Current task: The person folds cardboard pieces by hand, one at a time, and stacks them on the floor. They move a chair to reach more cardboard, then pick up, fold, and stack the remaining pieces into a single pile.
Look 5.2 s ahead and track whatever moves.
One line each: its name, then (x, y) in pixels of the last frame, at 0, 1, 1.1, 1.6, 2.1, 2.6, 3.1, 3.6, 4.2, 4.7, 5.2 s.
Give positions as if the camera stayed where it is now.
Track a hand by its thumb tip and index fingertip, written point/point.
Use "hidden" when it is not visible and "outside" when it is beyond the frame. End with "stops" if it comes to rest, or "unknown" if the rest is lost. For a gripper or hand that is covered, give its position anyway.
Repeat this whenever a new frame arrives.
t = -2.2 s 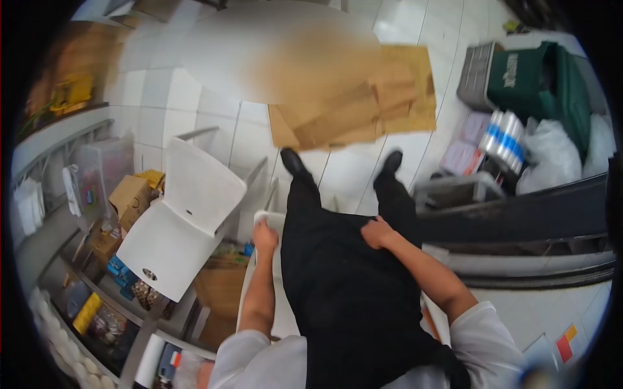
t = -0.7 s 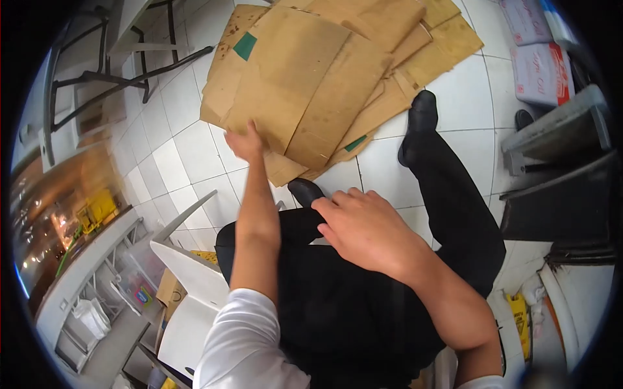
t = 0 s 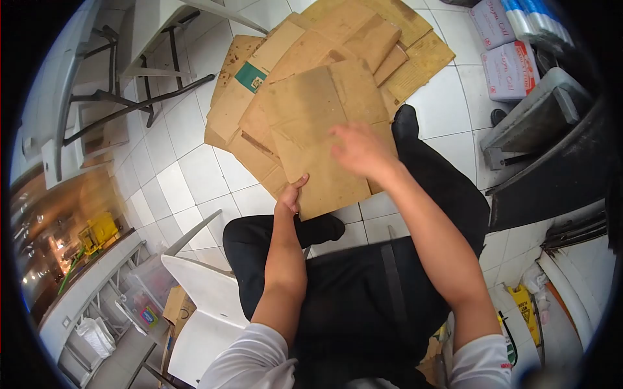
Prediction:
small yellowish-brown cardboard piece: (324, 136) (378, 188) (411, 185) (461, 193) (421, 184) (412, 165) stops
dark-stained cardboard piece: (341, 41) (341, 41) (341, 41) (341, 41) (341, 41) (316, 92) (323, 98) (330, 110) (356, 121) (346, 137) (361, 172)
left hand: (306, 172)/(307, 170) (358, 234)/(341, 204) (392, 243)/(379, 211) (414, 222)/(412, 196) (371, 187)/(355, 172) (291, 148)/(286, 158) (295, 152)/(296, 153) (312, 167)/(302, 176) (302, 178)/(300, 171) (311, 189)/(324, 179) (291, 199)/(305, 184)
right hand: (339, 147)/(341, 131) (428, 274)/(446, 247) (403, 285)/(419, 263) (487, 222)/(488, 209) (448, 218)/(455, 210) (407, 230)/(404, 218) (377, 203)/(375, 191) (373, 239)/(371, 225) (366, 166)/(348, 142) (382, 171)/(362, 157) (382, 193)/(367, 178)

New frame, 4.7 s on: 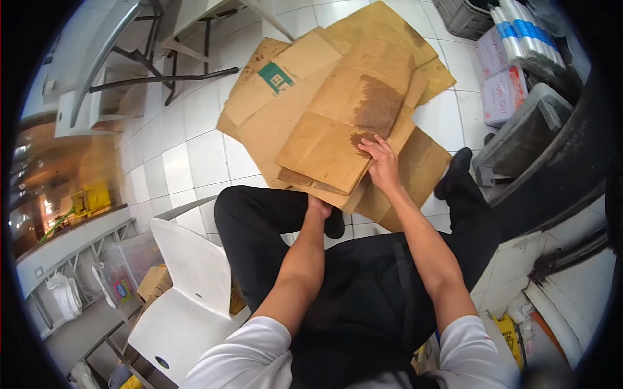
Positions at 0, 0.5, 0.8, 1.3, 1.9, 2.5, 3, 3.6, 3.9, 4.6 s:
dark-stained cardboard piece: (350, 117) (344, 123) (363, 133) (405, 157) (409, 189) (413, 179) (408, 199) (416, 188) (497, 147) (414, 187)
left hand: (310, 177)/(323, 172) (294, 165)/(308, 157) (307, 215)/(302, 182) (370, 163)/(381, 144) (401, 136)/(410, 126) (383, 172)/(392, 181) (400, 190)/(385, 186) (409, 189)/(398, 182) (526, 135)/(511, 114) (394, 186)/(384, 187)
right hand: (377, 160)/(361, 145) (376, 174)/(364, 154) (418, 163)/(413, 161) (457, 186)/(458, 182) (463, 214)/(468, 214) (450, 192)/(458, 192) (433, 216)/(441, 218) (452, 204)/(455, 202) (556, 213)/(553, 203) (447, 210)/(447, 217)

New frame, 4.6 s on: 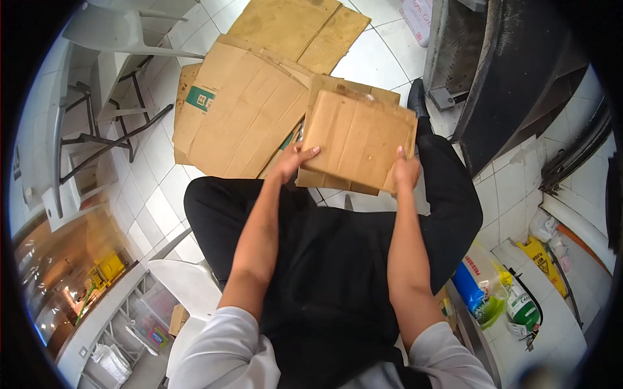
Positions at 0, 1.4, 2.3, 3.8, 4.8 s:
dark-stained cardboard piece: (358, 139) (347, 161) (353, 142) (364, 140) (361, 118)
left hand: (321, 148)/(318, 153) (318, 155)/(307, 168) (323, 139)/(305, 144) (260, 145)/(271, 147) (223, 142)/(223, 130)
right hand: (399, 148)/(407, 156) (400, 177)/(392, 188) (375, 174)/(390, 179) (320, 192)/(325, 182) (291, 215)/(287, 211)

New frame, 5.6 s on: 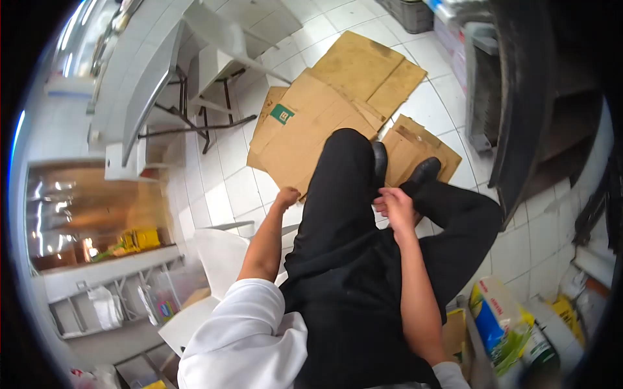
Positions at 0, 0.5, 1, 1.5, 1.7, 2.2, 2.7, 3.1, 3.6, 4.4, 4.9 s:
large tan cardboard piece with torn green tape: (311, 128) (310, 141) (308, 133) (280, 97) (266, 86) (322, 124) (333, 97) (359, 131) (362, 100) (363, 94) (374, 91)
left hand: (299, 188)/(300, 191) (314, 182)/(321, 186) (289, 161)/(295, 158) (242, 141)/(242, 137) (231, 145)/(231, 139) (239, 156)/(250, 139) (304, 127)/(328, 119) (320, 134)/(337, 128) (315, 130)/(332, 123) (283, 121)/(292, 110) (292, 127)/(304, 112)
right hand: (384, 194)/(379, 191) (376, 206)/(374, 206) (370, 197)/(370, 197) (358, 194)/(355, 194) (366, 194)/(363, 192) (481, 163)/(449, 138) (381, 194)/(368, 173) (342, 214)/(311, 199) (416, 211)/(419, 201) (445, 180)/(454, 165) (476, 180)/(468, 166)

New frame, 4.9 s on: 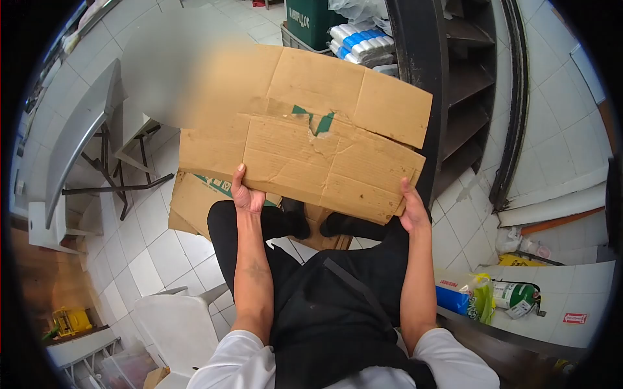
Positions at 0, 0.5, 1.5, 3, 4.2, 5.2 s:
large tan cardboard piece with torn green tape: (304, 131) (304, 125) (358, 195) (326, 179) (343, 200) (337, 203)
left hand: (241, 166)/(249, 153) (243, 169)/(249, 152) (334, 205)/(335, 186) (318, 179)/(310, 179) (332, 202)/(324, 202) (321, 198)/(316, 196)
right hand: (403, 177)/(391, 173) (397, 181)/(396, 169) (398, 210)/(396, 207) (313, 191)/(320, 187) (350, 195)/(372, 197) (361, 194)/(368, 202)

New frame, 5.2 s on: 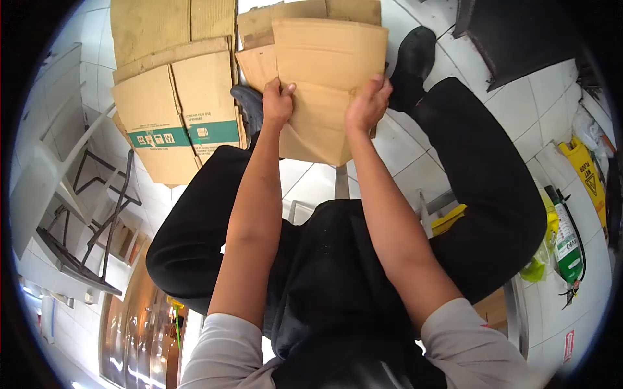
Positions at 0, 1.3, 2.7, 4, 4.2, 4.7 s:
large tan cardboard piece with torn green tape: (326, 89) (328, 86) (331, 88) (312, 77) (318, 82) (321, 71)
left hand: (294, 85)/(286, 81) (294, 83)/(287, 81) (300, 85)/(290, 90) (365, 218)/(367, 195) (386, 263)/(392, 240) (377, 260)/(375, 234)
right hand: (369, 71)/(390, 72) (380, 90)/(378, 93) (360, 27)/(398, 24) (356, 101)/(384, 107) (371, 98)/(385, 102) (353, 107)/(371, 92)

